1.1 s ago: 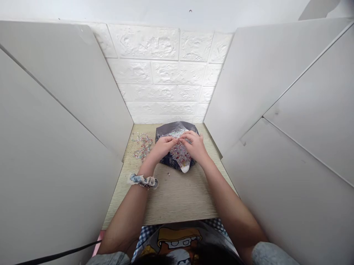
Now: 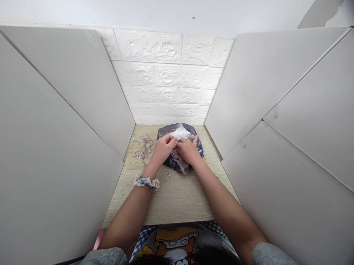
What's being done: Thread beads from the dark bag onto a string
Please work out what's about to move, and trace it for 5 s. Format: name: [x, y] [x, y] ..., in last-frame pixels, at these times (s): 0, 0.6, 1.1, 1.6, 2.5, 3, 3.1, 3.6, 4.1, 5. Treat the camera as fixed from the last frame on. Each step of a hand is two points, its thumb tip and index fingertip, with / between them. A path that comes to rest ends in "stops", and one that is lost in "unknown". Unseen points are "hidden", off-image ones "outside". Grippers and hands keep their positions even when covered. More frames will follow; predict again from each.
right hand: [178, 147]/[177, 149] [182, 137]/[181, 138] [184, 137]/[182, 138] [183, 139]/[182, 138] [180, 140]/[182, 139] [181, 139]/[181, 134] [181, 139]/[181, 134] [181, 140]/[181, 136] [179, 141]/[177, 139] [180, 141]/[178, 140]

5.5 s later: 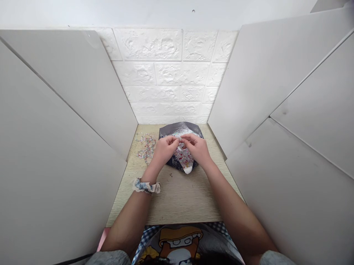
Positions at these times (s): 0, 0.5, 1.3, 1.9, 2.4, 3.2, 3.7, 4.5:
right hand: [183, 140]/[180, 139] [183, 141]/[179, 139] [182, 143]/[176, 141] [185, 140]/[182, 141] [181, 148]/[180, 150] [177, 150]/[174, 149] [180, 149]/[179, 152] [184, 136]/[182, 137]

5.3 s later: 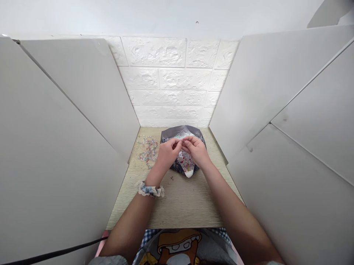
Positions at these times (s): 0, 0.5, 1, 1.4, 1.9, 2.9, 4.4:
left hand: [182, 143]/[183, 147] [181, 143]/[181, 147] [180, 144]/[181, 148] [181, 142]/[181, 150] [182, 140]/[184, 150] [175, 140]/[178, 144] [182, 143]/[183, 149]
right hand: [184, 141]/[185, 140] [183, 142]/[184, 141] [182, 144]/[182, 142] [182, 144]/[183, 143] [183, 144]/[182, 146] [181, 151]/[179, 151] [185, 141]/[184, 141]

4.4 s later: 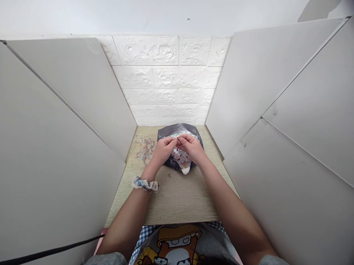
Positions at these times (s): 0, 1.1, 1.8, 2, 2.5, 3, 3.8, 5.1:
left hand: [177, 141]/[178, 147] [177, 143]/[176, 152] [180, 141]/[180, 148] [182, 142]/[181, 148] [180, 142]/[181, 144] [180, 142]/[180, 142] [177, 140]/[179, 139] [179, 140]/[180, 142]
right hand: [180, 139]/[178, 139] [180, 143]/[177, 143] [181, 142]/[180, 145] [182, 142]/[180, 145] [184, 142]/[181, 145] [181, 149]/[179, 152] [176, 151]/[175, 152] [182, 138]/[180, 138]

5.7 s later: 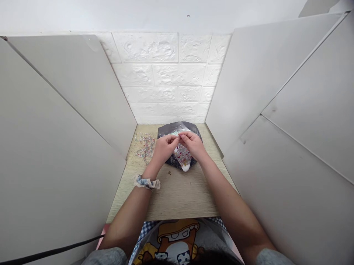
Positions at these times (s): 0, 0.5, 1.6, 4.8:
thin clear beading string: [179, 137] [178, 137] [178, 137] [170, 132]
left hand: [179, 139]/[180, 142] [178, 139]/[179, 142] [178, 139]/[179, 143] [172, 134]/[172, 137]

